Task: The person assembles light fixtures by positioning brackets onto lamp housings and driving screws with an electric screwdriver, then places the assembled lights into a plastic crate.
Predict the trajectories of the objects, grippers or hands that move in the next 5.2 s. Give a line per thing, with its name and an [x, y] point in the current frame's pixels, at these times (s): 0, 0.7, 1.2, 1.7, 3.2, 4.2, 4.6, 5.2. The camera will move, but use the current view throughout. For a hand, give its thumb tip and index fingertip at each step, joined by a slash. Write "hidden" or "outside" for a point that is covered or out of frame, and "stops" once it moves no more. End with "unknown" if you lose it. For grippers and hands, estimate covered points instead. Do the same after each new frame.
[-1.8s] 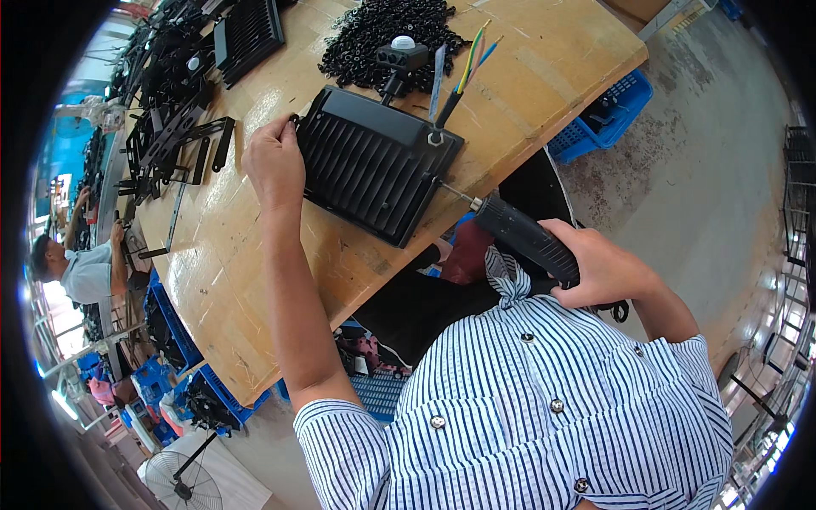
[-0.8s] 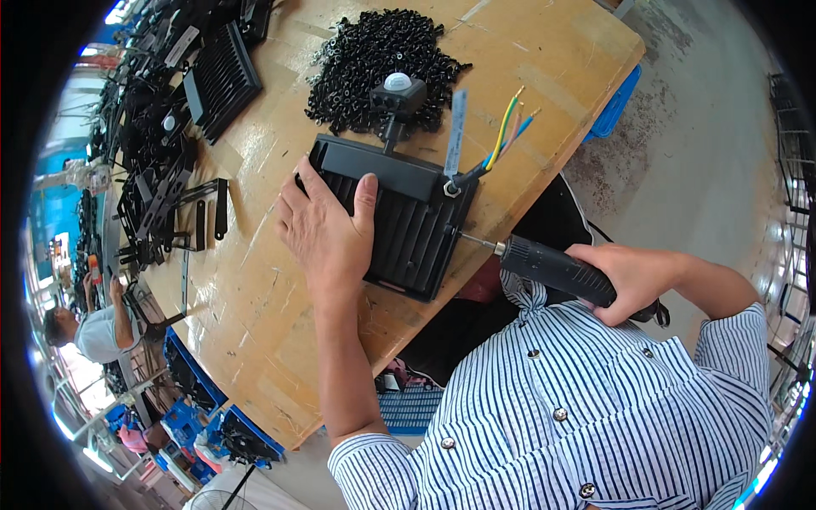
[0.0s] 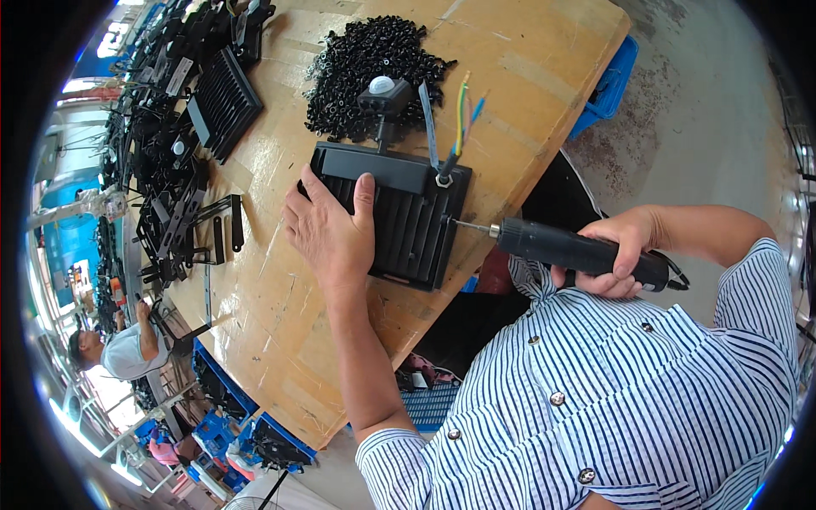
black floodlight housing with sensor and bracket: [389, 214] [358, 252] [337, 325] [315, 318] [328, 277] stops
black electric screwdriver: [570, 251] [623, 208] [577, 109] [527, 45] [535, 47] [532, 134] [510, 275] [510, 271]
left hand: [367, 177]/[301, 171] [420, 169]/[384, 156] [352, 363]/[357, 356] [269, 337]/[260, 322] [302, 132]/[308, 132] [329, 173]/[327, 151] [366, 261]/[366, 243] [361, 262]/[361, 246]
right hand: [627, 281]/[562, 286] [625, 274]/[597, 203] [574, 155]/[547, 94] [513, 61]/[517, 44] [517, 60]/[516, 44] [557, 204]/[524, 146] [559, 333]/[510, 260] [558, 323]/[510, 257]

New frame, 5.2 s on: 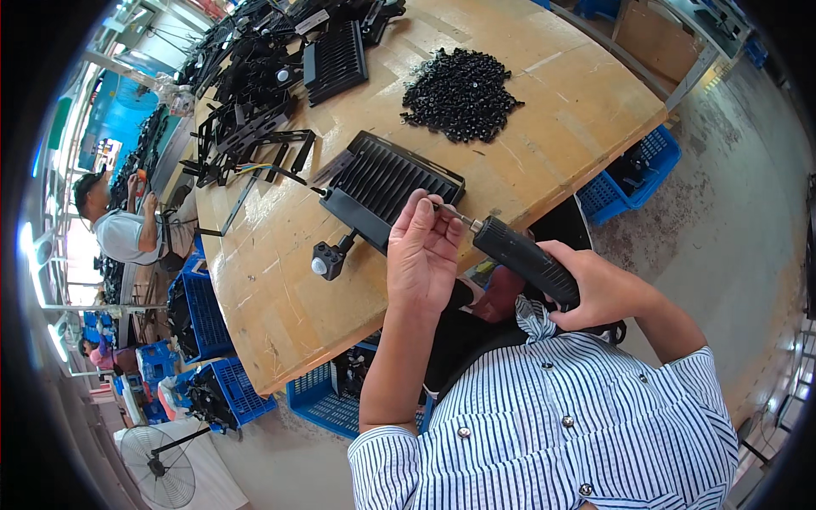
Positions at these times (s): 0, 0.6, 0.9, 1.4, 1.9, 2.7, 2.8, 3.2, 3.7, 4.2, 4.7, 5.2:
black floodlight housing with sensor and bracket: [386, 186] [386, 186] [386, 186] [386, 186] [386, 186] [451, 192] [449, 190] [443, 188] [441, 190] [438, 193] [425, 189] [420, 186]
black electric screwdriver: [528, 261] [528, 263] [545, 251] [571, 246] [560, 277] [551, 286] [541, 285] [541, 289] [543, 282] [546, 281] [549, 278] [555, 279]
small black screw: [436, 204] [440, 202] [458, 183] [501, 175] [482, 220] [476, 234] [464, 236] [465, 233] [466, 230] [469, 230] [473, 227] [479, 228]
left hand: [416, 201]/[420, 191] [429, 202]/[430, 192] [426, 168]/[444, 163] [399, 127]/[395, 123] [414, 201]/[409, 196] [445, 227]/[443, 222] [447, 229]/[445, 223] [450, 229]/[449, 226] [450, 228]/[449, 224] [438, 229]/[456, 214] [434, 217]/[441, 190] [438, 215]/[447, 192]
right hand: [556, 320]/[531, 252] [555, 317]/[530, 256] [571, 313]/[540, 258] [590, 307]/[569, 254] [585, 327]/[558, 277] [579, 334]/[553, 286] [570, 332]/[545, 281] [564, 336]/[539, 282] [569, 325]/[542, 271] [573, 324]/[546, 272] [573, 324]/[551, 271] [576, 325]/[558, 270]

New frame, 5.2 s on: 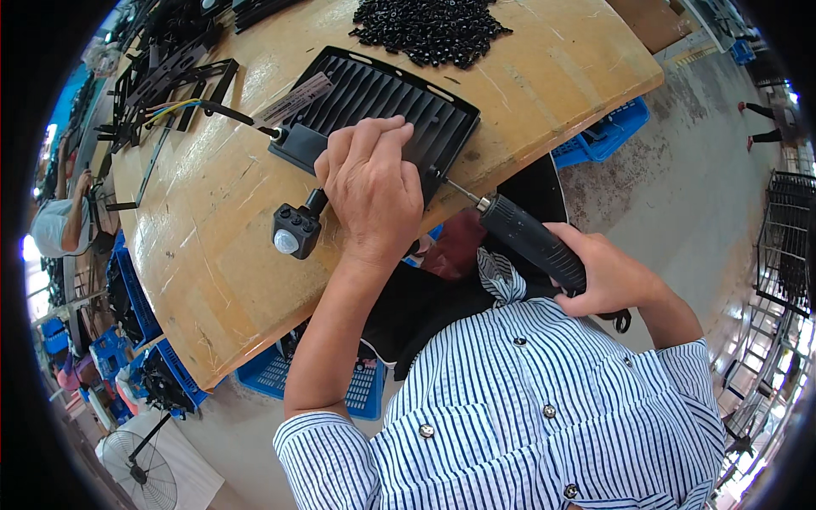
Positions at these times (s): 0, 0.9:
black floodlight housing with sensor and bracket: [379, 120] [347, 105]
right hand: [561, 300]/[539, 233] [578, 313]/[537, 284]

